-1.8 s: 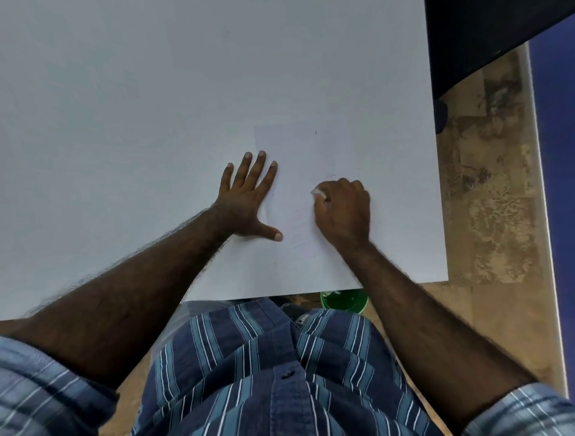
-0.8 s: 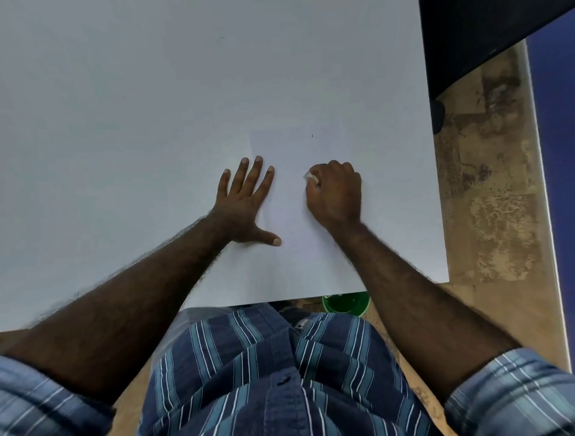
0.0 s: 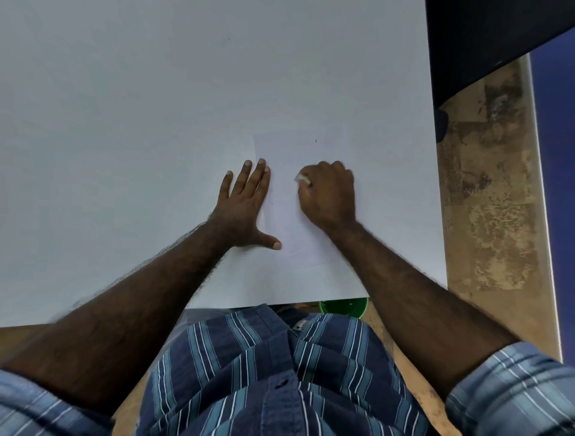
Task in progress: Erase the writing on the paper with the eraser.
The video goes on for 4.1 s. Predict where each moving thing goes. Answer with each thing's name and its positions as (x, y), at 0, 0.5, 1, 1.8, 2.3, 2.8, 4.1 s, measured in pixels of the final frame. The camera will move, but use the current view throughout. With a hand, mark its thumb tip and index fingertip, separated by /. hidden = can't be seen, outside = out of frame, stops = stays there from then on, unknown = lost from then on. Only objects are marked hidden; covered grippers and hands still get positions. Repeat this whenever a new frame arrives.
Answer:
small white eraser: (303, 179) (310, 160) (323, 203) (309, 210) (307, 207) (307, 207) (326, 194)
left hand: (285, 245)/(264, 167) (285, 245)/(265, 167) (291, 220)/(274, 166) (304, 222)/(302, 156) stops
right hand: (307, 183)/(305, 183) (315, 166)/(313, 165) (330, 208)/(326, 205) (314, 211)/(311, 210) (312, 208)/(311, 208) (313, 208)/(310, 208) (333, 198)/(330, 198)

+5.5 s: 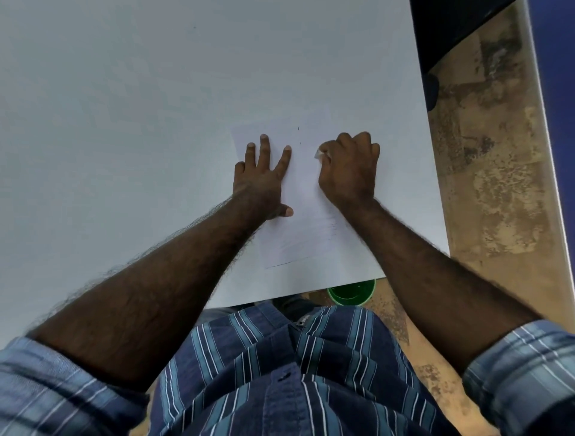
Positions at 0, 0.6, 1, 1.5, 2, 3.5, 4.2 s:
small white eraser: (321, 155) (319, 147) (315, 158) (298, 184) (297, 188) (323, 203) (325, 185)
left hand: (292, 212)/(286, 142) (292, 212)/(286, 142) (292, 212)/(286, 142) (294, 211)/(285, 142) (293, 211)/(286, 142) (313, 223)/(300, 154) (313, 224)/(301, 151)
right hand: (333, 157)/(327, 160) (333, 156)/(326, 153) (327, 163)/(320, 163) (308, 187)/(304, 187) (307, 190)/(301, 189) (329, 204)/(326, 199) (339, 190)/(332, 187)

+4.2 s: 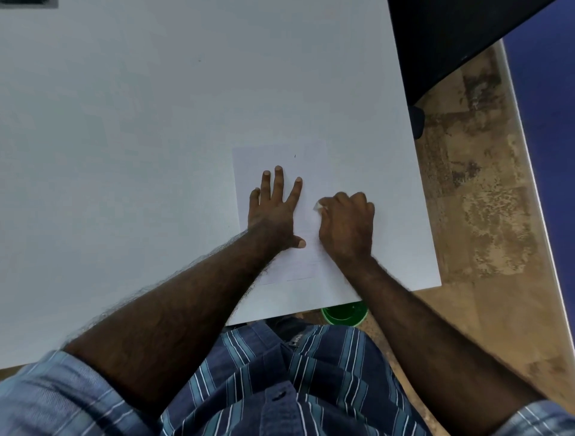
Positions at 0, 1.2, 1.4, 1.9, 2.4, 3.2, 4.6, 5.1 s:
small white eraser: (319, 207) (302, 220) (320, 206) (310, 213) (295, 222) (312, 186) (307, 165) (301, 160)
right hand: (332, 211)/(325, 208) (308, 221)/(307, 221) (329, 209)/(326, 209) (315, 216)/(313, 217) (302, 224)/(300, 223) (320, 189)/(317, 191) (318, 169)/(316, 170) (311, 161)/(310, 163)

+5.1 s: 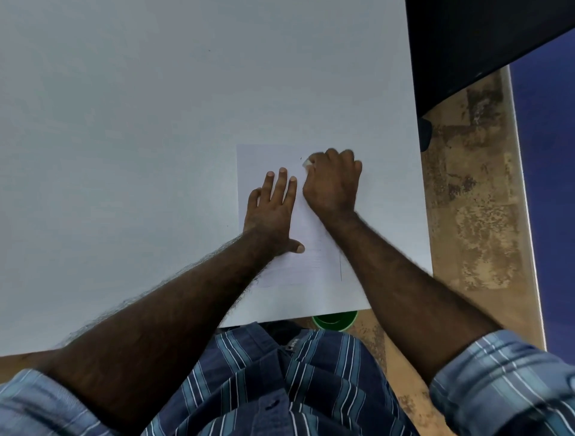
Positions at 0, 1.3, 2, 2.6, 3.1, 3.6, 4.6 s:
small white eraser: (307, 165) (322, 193) (272, 249) (298, 222) (309, 212) (306, 213) (280, 239)
left hand: (306, 247)/(291, 175) (274, 267)/(261, 204) (279, 273)/(256, 197) (279, 274)/(259, 197) stops
right hand: (317, 166)/(316, 168) (323, 196)/(321, 197) (276, 251)/(273, 247) (304, 224)/(303, 225) (314, 216)/(315, 217) (312, 216)/(311, 219) (283, 239)/(281, 238)

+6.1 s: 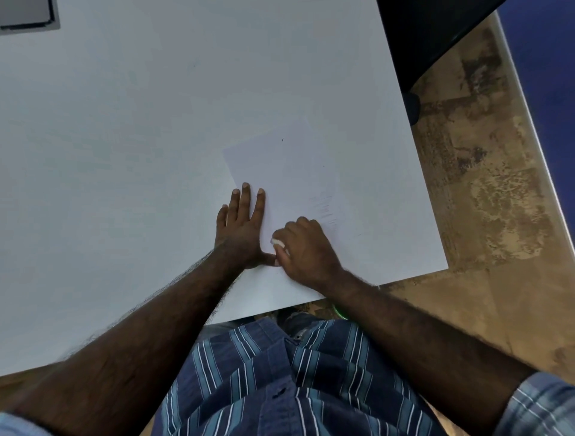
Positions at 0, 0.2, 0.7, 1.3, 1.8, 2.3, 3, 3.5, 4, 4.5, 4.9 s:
small white eraser: (277, 243) (313, 207) (309, 205) (288, 222) (282, 222) (314, 199) (326, 190) (305, 201) (293, 205) (312, 181) (308, 176)
left hand: (286, 262)/(258, 188) (286, 261)/(258, 188) (286, 261)/(258, 188) (286, 262)/(258, 188) (286, 261)/(258, 188) (288, 241)/(260, 185) (285, 212)/(278, 171) stops
right hand: (280, 244)/(279, 240) (318, 210)/(317, 213) (313, 208)/(312, 213) (292, 224)/(292, 223) (284, 224)/(285, 221) (317, 203)/(316, 203) (333, 193)/(330, 197) (309, 203)/(308, 207) (298, 206)/(299, 208) (318, 184)/(315, 187) (312, 179)/(312, 180)

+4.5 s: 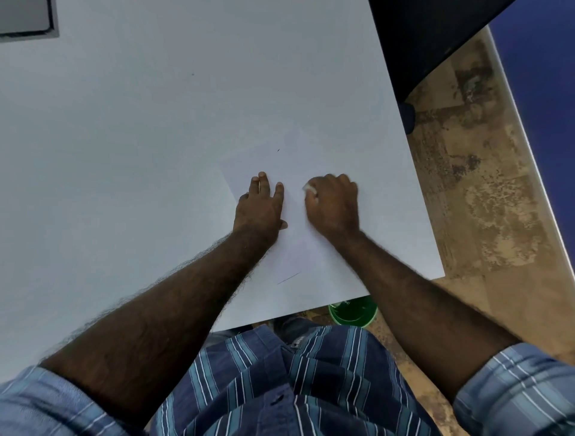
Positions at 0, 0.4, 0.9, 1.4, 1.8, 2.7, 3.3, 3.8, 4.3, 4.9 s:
small white eraser: (309, 189) (305, 184) (313, 192) (324, 196) (313, 208) (305, 223) (275, 254) (276, 249) (279, 251) (298, 212)
left hand: (283, 219)/(275, 178) (283, 220)/(275, 178) (284, 219)/(275, 178) (283, 220)/(276, 179) (285, 222)/(271, 183) (285, 273)/(264, 210) stops
right hand: (315, 192)/(313, 195) (310, 187)/(309, 188) (319, 197)/(317, 197) (330, 202)/(328, 203) (316, 210)/(317, 212) (310, 226)/(310, 227) (278, 253)/(277, 250) (277, 251)/(276, 246) (280, 251)/(279, 248) (303, 214)/(301, 214)

